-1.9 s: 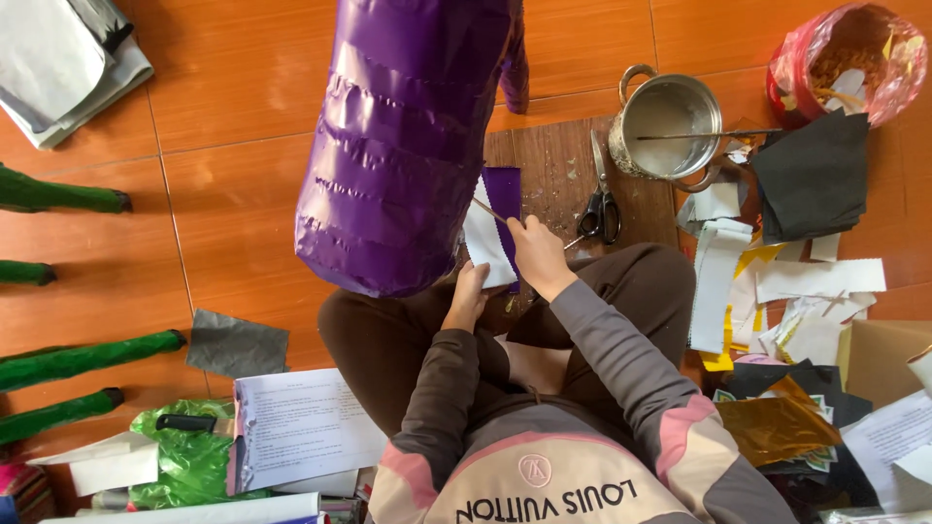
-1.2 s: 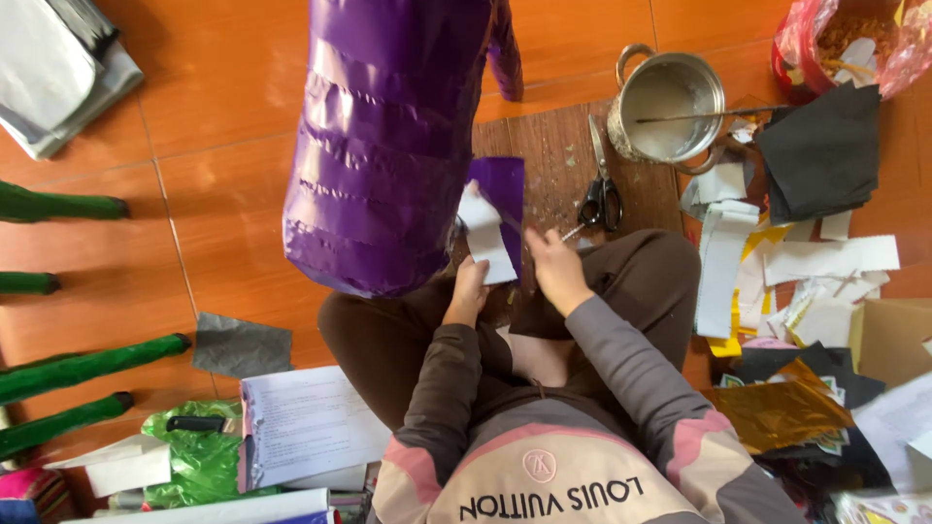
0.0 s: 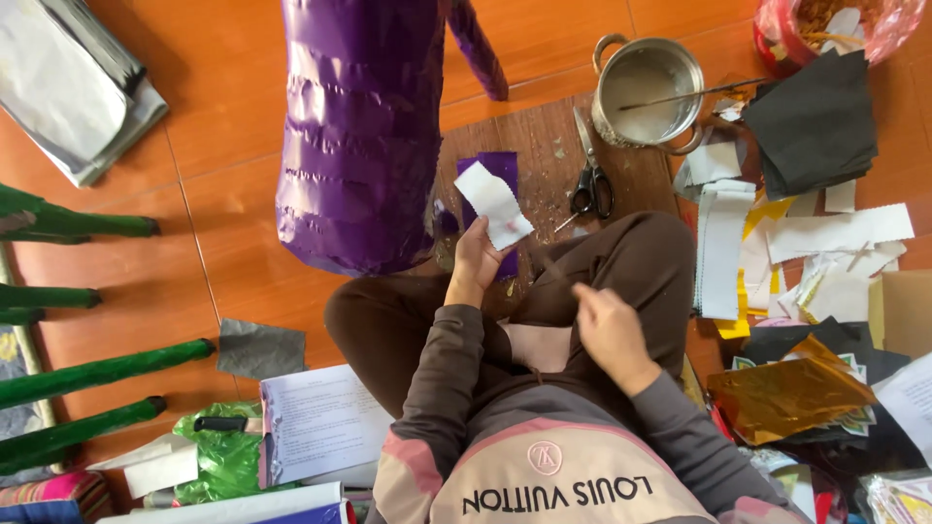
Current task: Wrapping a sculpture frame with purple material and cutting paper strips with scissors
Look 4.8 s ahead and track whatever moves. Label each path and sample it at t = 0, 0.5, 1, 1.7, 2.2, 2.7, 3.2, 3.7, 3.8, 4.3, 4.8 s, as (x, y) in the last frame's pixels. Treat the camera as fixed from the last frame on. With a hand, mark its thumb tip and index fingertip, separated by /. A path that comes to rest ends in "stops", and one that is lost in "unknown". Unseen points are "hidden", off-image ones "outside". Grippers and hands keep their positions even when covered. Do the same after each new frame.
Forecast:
purple paper strip with white back: (494, 204) (512, 193) (520, 204) (342, 76) (365, 25) (366, 6) (370, 13) (360, 22) (363, 38) (360, 64) (339, 72)
short wooden glue stick: (559, 277) (656, 126) (635, 126) stops
left hand: (485, 214)/(491, 210) (490, 194)/(500, 187) (524, 223)/(517, 200) outside outside outside outside outside outside outside/(278, 10) (201, 39)/(231, 29)
right hand: (582, 304)/(573, 288) (664, 177)/(665, 157) (524, 219)/(516, 209) (439, 75)/(426, 68) outside outside outside outside outside/(444, 6) outside/(418, 18) outside/(433, 22)

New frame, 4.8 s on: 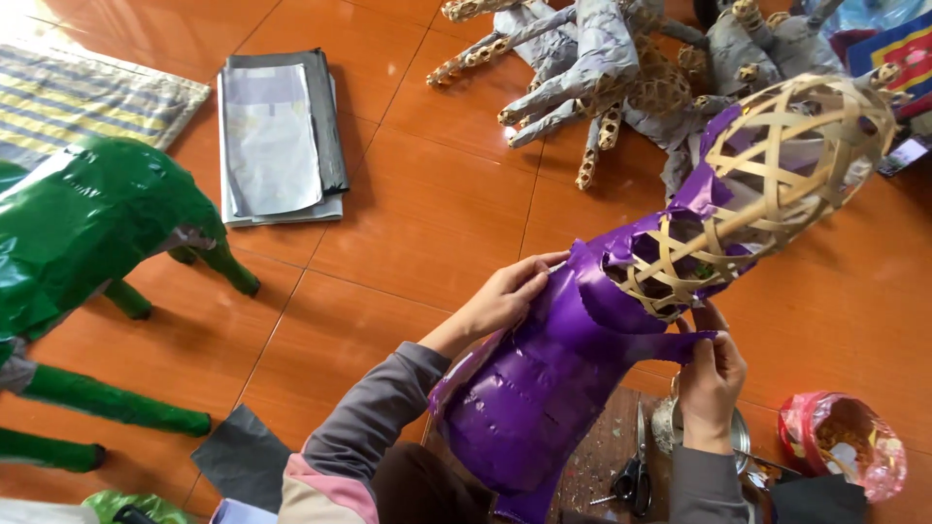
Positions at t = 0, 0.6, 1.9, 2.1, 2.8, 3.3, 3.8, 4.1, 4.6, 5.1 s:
purple paper strip with white back: (609, 335) (608, 329) (610, 317) (605, 310) (606, 306) (601, 304) hidden hidden hidden hidden
left hand: (549, 274)/(562, 275) (564, 252)/(573, 263) (617, 258)/(614, 247) (583, 237)/(596, 228) (614, 233)/(601, 230) (609, 221)/(619, 218) outside outside outside outside
right hand: (705, 336)/(691, 348) (699, 335)/(688, 345) (717, 320)/(701, 281) (749, 321)/(731, 271) (670, 332)/(691, 290) (657, 344)/(680, 308) (612, 515)/(617, 497) outside outside outside

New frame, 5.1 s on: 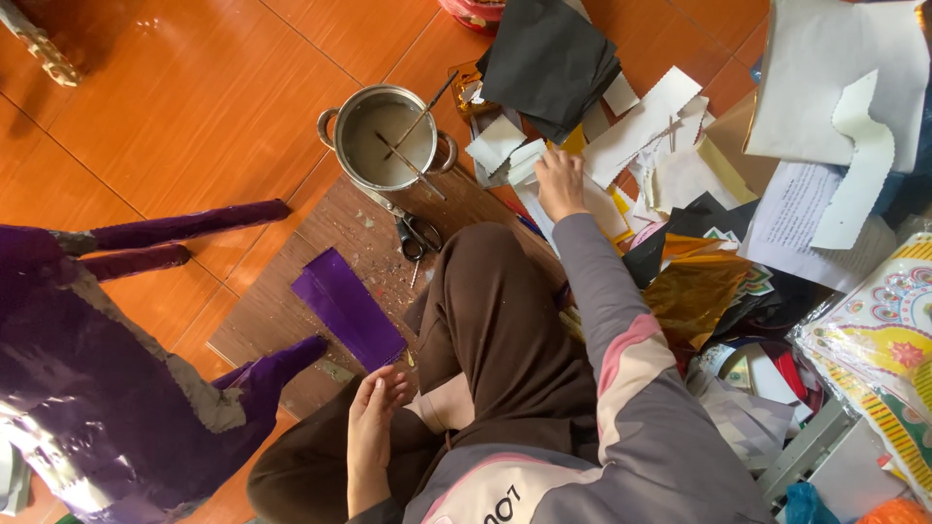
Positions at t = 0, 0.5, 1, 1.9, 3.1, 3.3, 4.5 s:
white paper strip with zigzag edge: (536, 169) (537, 178) (540, 176) (393, 365) (412, 417) (417, 413) (393, 421)
left hand: (379, 380)/(392, 370) (390, 378)/(402, 369) (392, 378)/(404, 370) (381, 391)/(425, 368) (386, 398)/(398, 381) (384, 393)/(396, 380) (357, 407)/(369, 386)
right hand: (549, 178)/(539, 175) (555, 207)/(552, 208) (553, 217)/(544, 211) (420, 446)/(422, 435) (397, 378)/(404, 376) (398, 367)/(409, 366) (397, 362)/(386, 364)

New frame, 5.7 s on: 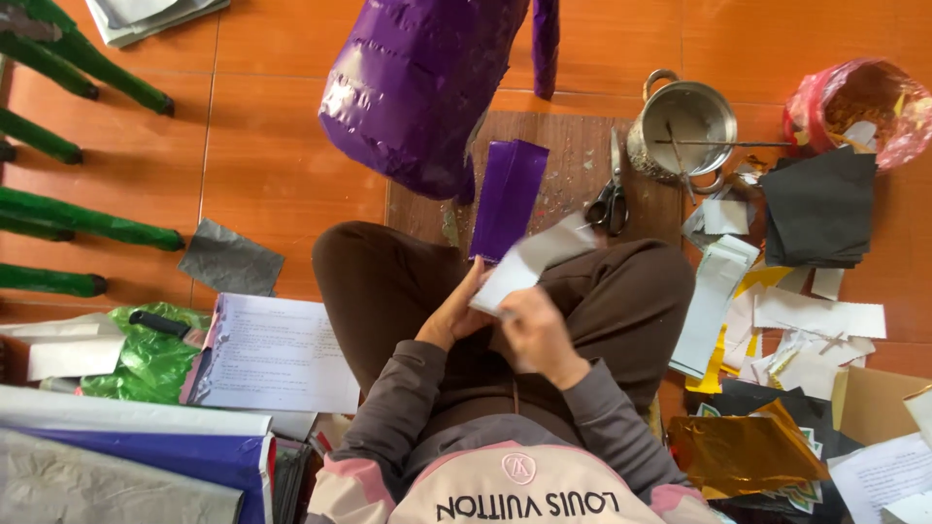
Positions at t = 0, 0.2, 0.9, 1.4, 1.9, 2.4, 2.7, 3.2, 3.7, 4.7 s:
white paper strip with zigzag edge: (527, 268) (491, 283) (517, 274) (504, 296) (502, 289) (517, 267) (502, 293) (508, 302) (517, 314) (598, 309)
small purple paper piece: hidden hidden hidden (519, 301) (605, 236) (493, 322) (544, 280) (603, 230) stops
left hand: (485, 256)/(518, 267) (499, 268)/(503, 251) (499, 276)/(501, 260) (501, 267)/(505, 265) (503, 273)/(515, 274) (492, 292)/(500, 269) (497, 260)/(523, 285) (511, 292)/(521, 273) (521, 299)/(526, 276) (550, 320)/(556, 303)
right hand: (508, 309)/(502, 305) (486, 330)/(478, 322) (496, 330)/(516, 332) (528, 297)/(531, 306) (631, 248)/(640, 226) (488, 314)/(492, 323) (559, 275)/(560, 289) (593, 253)/(595, 231) (564, 273)/(561, 248) (792, 334)/(778, 327)

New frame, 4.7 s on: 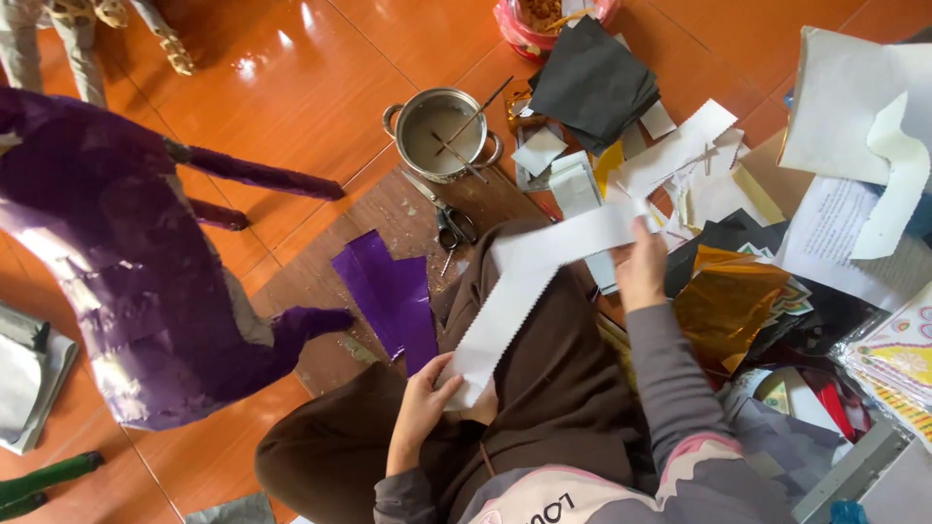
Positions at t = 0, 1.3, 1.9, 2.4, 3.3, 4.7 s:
white paper strip with zigzag edge: (492, 332) (375, 370) (399, 424) (404, 371) (394, 361) (405, 342)
white paper strip with zigzag edge: (580, 236) (629, 221) stops
left hand: (461, 377)/(459, 357) (341, 366)/(313, 340) (329, 409)/(309, 351) (442, 420)/(423, 345) (362, 327)/(389, 305) (407, 342)/(416, 332)
right hand: (637, 217)/(630, 215) (406, 406)/(389, 357) (393, 421)/(373, 417) (387, 349)/(363, 340) (449, 391)/(427, 343) (442, 355)/(424, 352)

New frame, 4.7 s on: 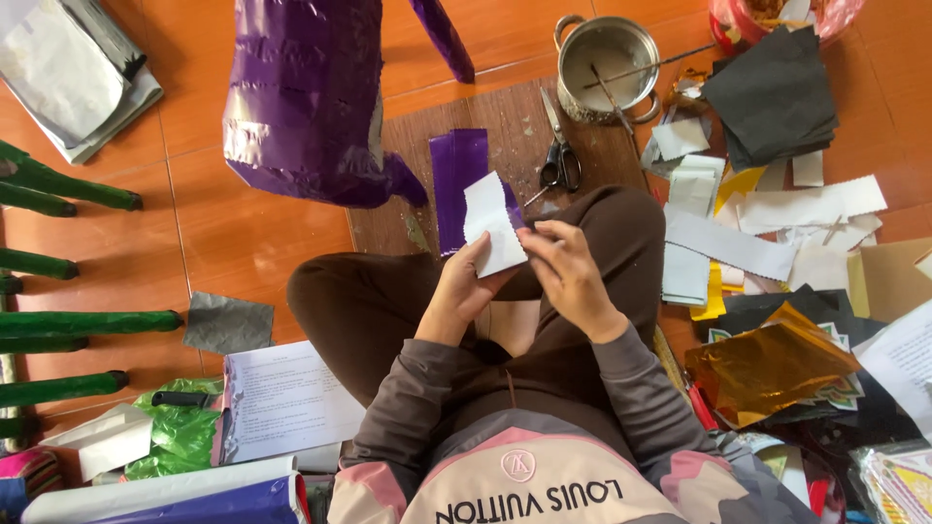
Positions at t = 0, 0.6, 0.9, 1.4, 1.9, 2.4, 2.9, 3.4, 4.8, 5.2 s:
black-handled scissors: (558, 151) (558, 151) (558, 151) (558, 151) (558, 151) (558, 151) (546, 116) (509, 152) (536, 296) (527, 285)
white paper strip with zigzag edge: (494, 226) (498, 245) (479, 293) (484, 282) (509, 280) (457, 250) (447, 223) (448, 222) (451, 248) (456, 255)
left hand: (489, 229)/(496, 227) (495, 234)/(513, 233) (460, 215)/(489, 202) (438, 194)/(468, 184) (474, 231)/(508, 209) (434, 216)/(443, 204) (434, 190)/(460, 200) (439, 188)/(450, 174) (478, 225)/(496, 198) (483, 234)/(492, 215)
right hand: (530, 251)/(522, 237) (507, 279)/(507, 284) (522, 394)/(521, 402) (532, 377)/(532, 379) (513, 239)/(527, 194) (486, 214)/(496, 177) (543, 149)/(547, 114) (502, 171)/(520, 137) (573, 321)/(505, 289) (541, 315)/(502, 281)

